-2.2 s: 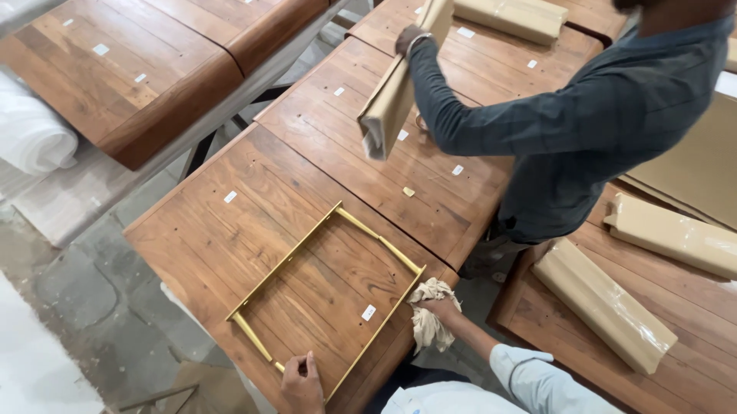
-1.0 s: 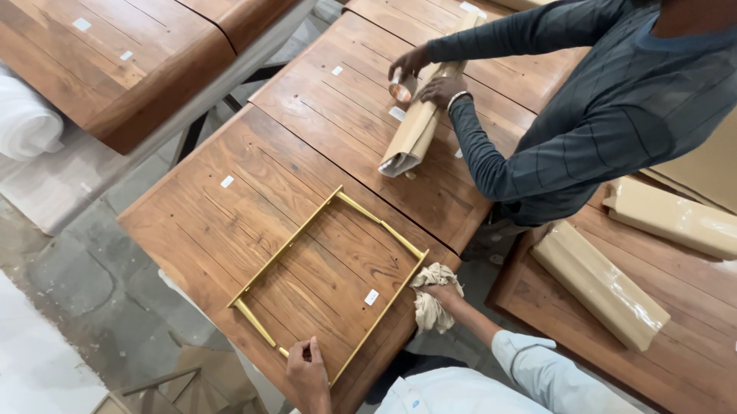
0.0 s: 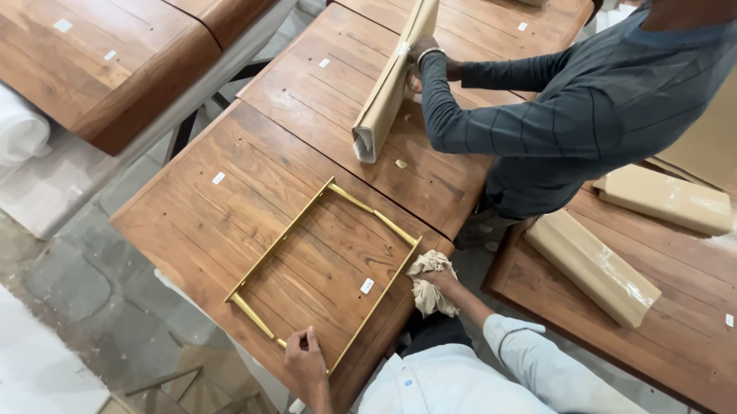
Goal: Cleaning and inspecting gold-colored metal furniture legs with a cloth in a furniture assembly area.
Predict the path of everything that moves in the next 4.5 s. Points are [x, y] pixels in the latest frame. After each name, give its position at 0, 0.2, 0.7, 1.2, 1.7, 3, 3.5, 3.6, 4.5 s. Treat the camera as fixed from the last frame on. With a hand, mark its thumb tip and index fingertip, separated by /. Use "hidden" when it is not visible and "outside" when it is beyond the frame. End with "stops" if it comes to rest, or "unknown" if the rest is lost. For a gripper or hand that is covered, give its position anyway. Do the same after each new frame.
right hand: [415, 275]/[413, 272] [415, 276]/[413, 273] [413, 279]/[413, 273] [414, 282]/[415, 271] [417, 281]/[418, 270] [416, 283]/[418, 273] [417, 279]/[418, 276] [417, 279]/[419, 277] [428, 280]/[429, 275]

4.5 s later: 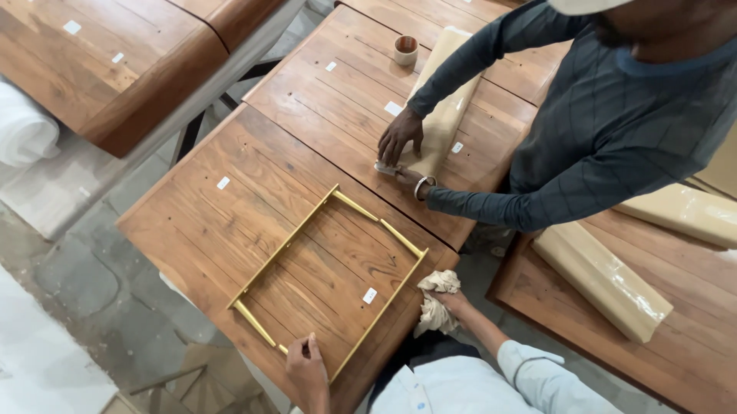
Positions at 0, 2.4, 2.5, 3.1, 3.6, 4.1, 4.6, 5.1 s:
beige cloth rag: [438, 302] [430, 302] [427, 300] [396, 299] [413, 271] [417, 276] [336, 360] [372, 324]
gold metal two-leg bracket: [380, 314] [380, 314] [380, 314] [380, 314] [380, 314] [380, 314] [373, 305] [354, 274]
left hand: [311, 336]/[309, 340] [301, 355]/[286, 349] [302, 352]/[285, 345] [297, 403]/outside [310, 377]/[286, 393] [309, 377]/[276, 383] [277, 359]/[260, 354] [192, 409]/[156, 392]
right hand: [427, 290]/[429, 283] [416, 292]/[412, 291] [418, 294]/[414, 292] [403, 282]/[395, 272] [424, 265]/[418, 254] [422, 280]/[417, 271] [346, 385]/[327, 376] [369, 328]/[359, 317]

